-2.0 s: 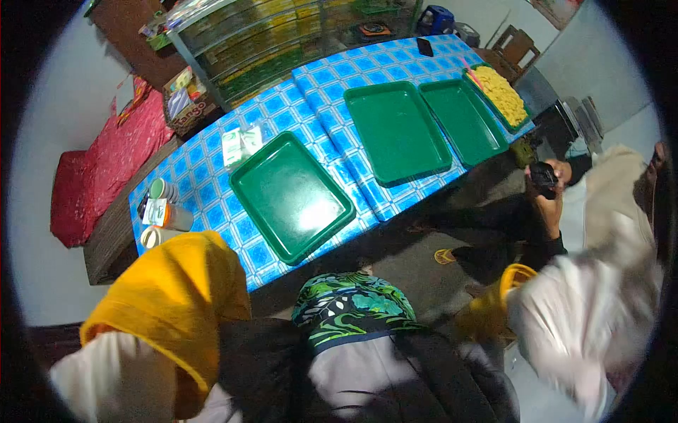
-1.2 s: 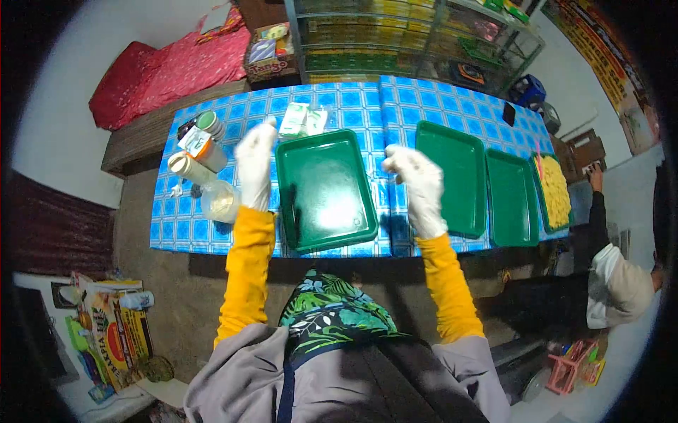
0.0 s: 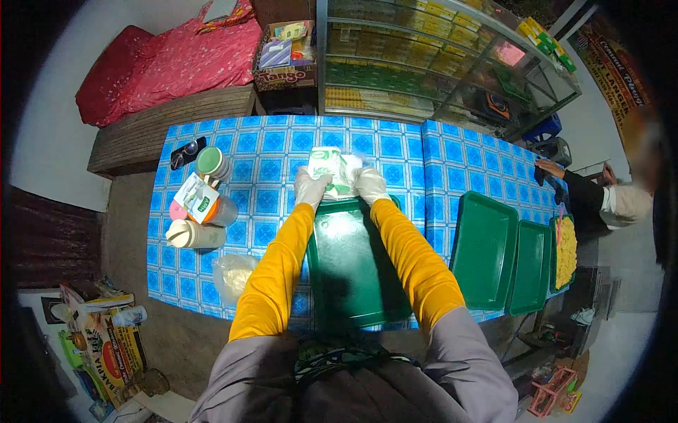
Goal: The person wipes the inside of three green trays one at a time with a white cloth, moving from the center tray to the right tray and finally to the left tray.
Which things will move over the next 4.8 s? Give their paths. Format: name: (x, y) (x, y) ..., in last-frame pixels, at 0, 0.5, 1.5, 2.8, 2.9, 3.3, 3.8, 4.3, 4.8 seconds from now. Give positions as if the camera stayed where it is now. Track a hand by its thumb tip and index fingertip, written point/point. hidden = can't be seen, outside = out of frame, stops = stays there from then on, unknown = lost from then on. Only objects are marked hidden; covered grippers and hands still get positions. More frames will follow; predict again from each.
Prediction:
white tissue: hidden (401, 157) (371, 213) (346, 217) (388, 203) (402, 288) (342, 263) (405, 217) (465, 269)
left hand: (329, 175)/(314, 168) (330, 173)/(310, 164) (321, 275)/(302, 262) (317, 270)/(305, 258) (318, 271)/(306, 259) (318, 270)/(308, 261) (320, 265)/(325, 264) (318, 268)/(316, 259) (370, 275)/(359, 260)
right hand: (357, 174)/(356, 174) (413, 167)/(412, 167) (335, 226)/(359, 205) (337, 235)/(338, 212) (358, 237)/(368, 211) (372, 314)/(388, 294) (332, 307)/(330, 283) (370, 252)/(382, 227) (475, 282)/(479, 275)

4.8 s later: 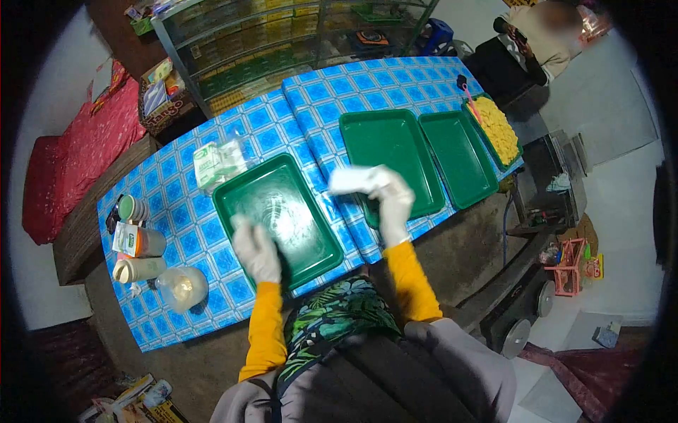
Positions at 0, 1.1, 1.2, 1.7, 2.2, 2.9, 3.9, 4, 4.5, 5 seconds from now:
white tissue: (355, 180) (352, 141) (360, 126) (359, 127) (389, 123) (350, 128) (392, 204) (386, 194) (357, 145) (345, 124)
left hand: (263, 228)/(248, 219) (364, 188)/(347, 166) (364, 188)/(346, 167) (366, 186)/(347, 166) (366, 186)/(350, 166) (367, 186)/(348, 167) (365, 185)/(348, 168) stops
right hand: (375, 187)/(373, 177) (358, 137)/(354, 135) (365, 134)/(364, 133) (358, 146)/(359, 127) (379, 144)/(390, 123) (345, 145)/(342, 122) (392, 210)/(397, 211) (378, 214)/(380, 217) (361, 159)/(355, 154) (345, 134)/(340, 123)

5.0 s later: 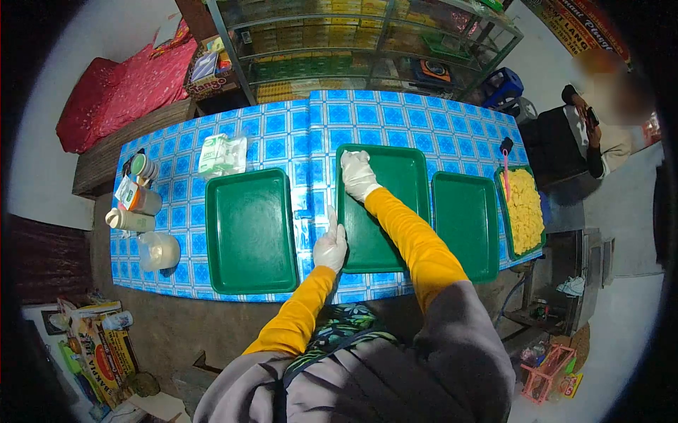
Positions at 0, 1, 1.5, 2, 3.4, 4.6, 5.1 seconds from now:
white tissue: (351, 158) (402, 250) (380, 231) (353, 227) (404, 161) (348, 183) (346, 209)
right hand: (346, 168)/(346, 155) (401, 250)/(402, 247) (389, 232)/(392, 222) (357, 223)/(358, 224) (401, 175)/(400, 160) (342, 184)/(344, 187) (351, 217)/(343, 207)

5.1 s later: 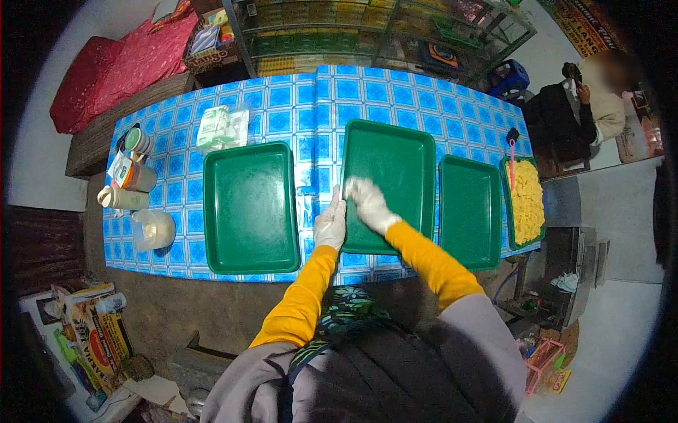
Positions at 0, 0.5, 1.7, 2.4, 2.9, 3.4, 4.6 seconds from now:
white tissue: (353, 187) (377, 143) (377, 169) (380, 169) (384, 137) (411, 232) (309, 154)
left hand: (344, 201)/(336, 186) (343, 199)/(336, 185) (344, 201)/(335, 185) (344, 200)/(335, 184) (343, 201)/(334, 187) (344, 201)/(335, 188) (228, 149)/(227, 153)
right hand: (357, 195)/(350, 185) (373, 141)/(377, 147) (375, 176)/(381, 175) (382, 178)/(384, 176) (376, 153)/(376, 133) (410, 229)/(405, 223) (300, 149)/(304, 145)

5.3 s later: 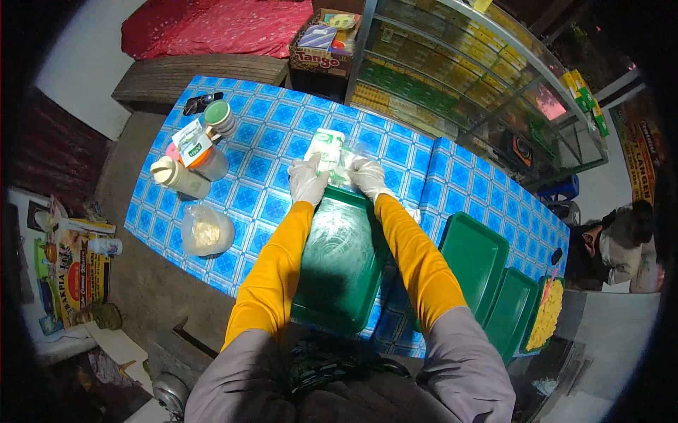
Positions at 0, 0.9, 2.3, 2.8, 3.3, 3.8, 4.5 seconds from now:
white tissue: hidden (496, 251) (448, 285) (482, 269) (455, 277) (454, 244) (485, 278)
left hand: (327, 172)/(318, 151) (435, 288)/(433, 268) (442, 282)/(432, 267) stops
right hand: (348, 169)/(355, 170) (478, 241)/(495, 238) (441, 293)/(455, 270) (458, 282)/(476, 262) (442, 293)/(460, 268) (441, 263)/(448, 243) (458, 290)/(474, 271)

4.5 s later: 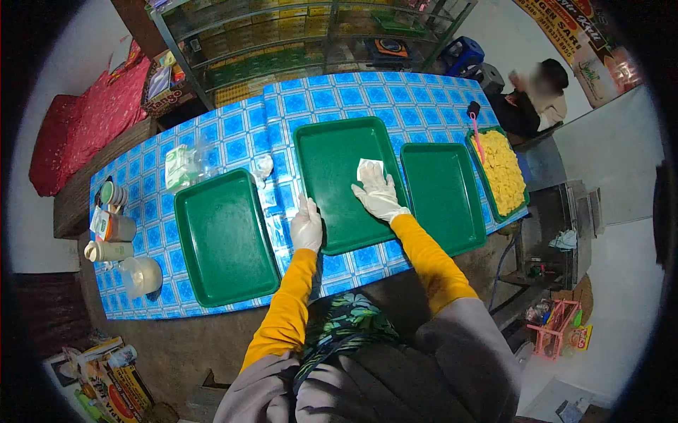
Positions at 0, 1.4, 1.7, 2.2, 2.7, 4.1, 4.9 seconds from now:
white tissue: (370, 170) (343, 236) (357, 204) (344, 211) (364, 201) (437, 239) (444, 173)
left hand: (312, 199)/(302, 191) (313, 197)/(305, 189) (313, 198)/(305, 190) (313, 199)/(304, 193) (313, 198)/(306, 191) (420, 225)/(409, 208) (426, 233)/(417, 209)
right hand: (346, 198)/(355, 171) (348, 234)/(349, 231) (359, 201)/(359, 199) (347, 203)/(345, 200) (361, 197)/(364, 194) (435, 232)/(435, 228) (433, 183)/(434, 181)

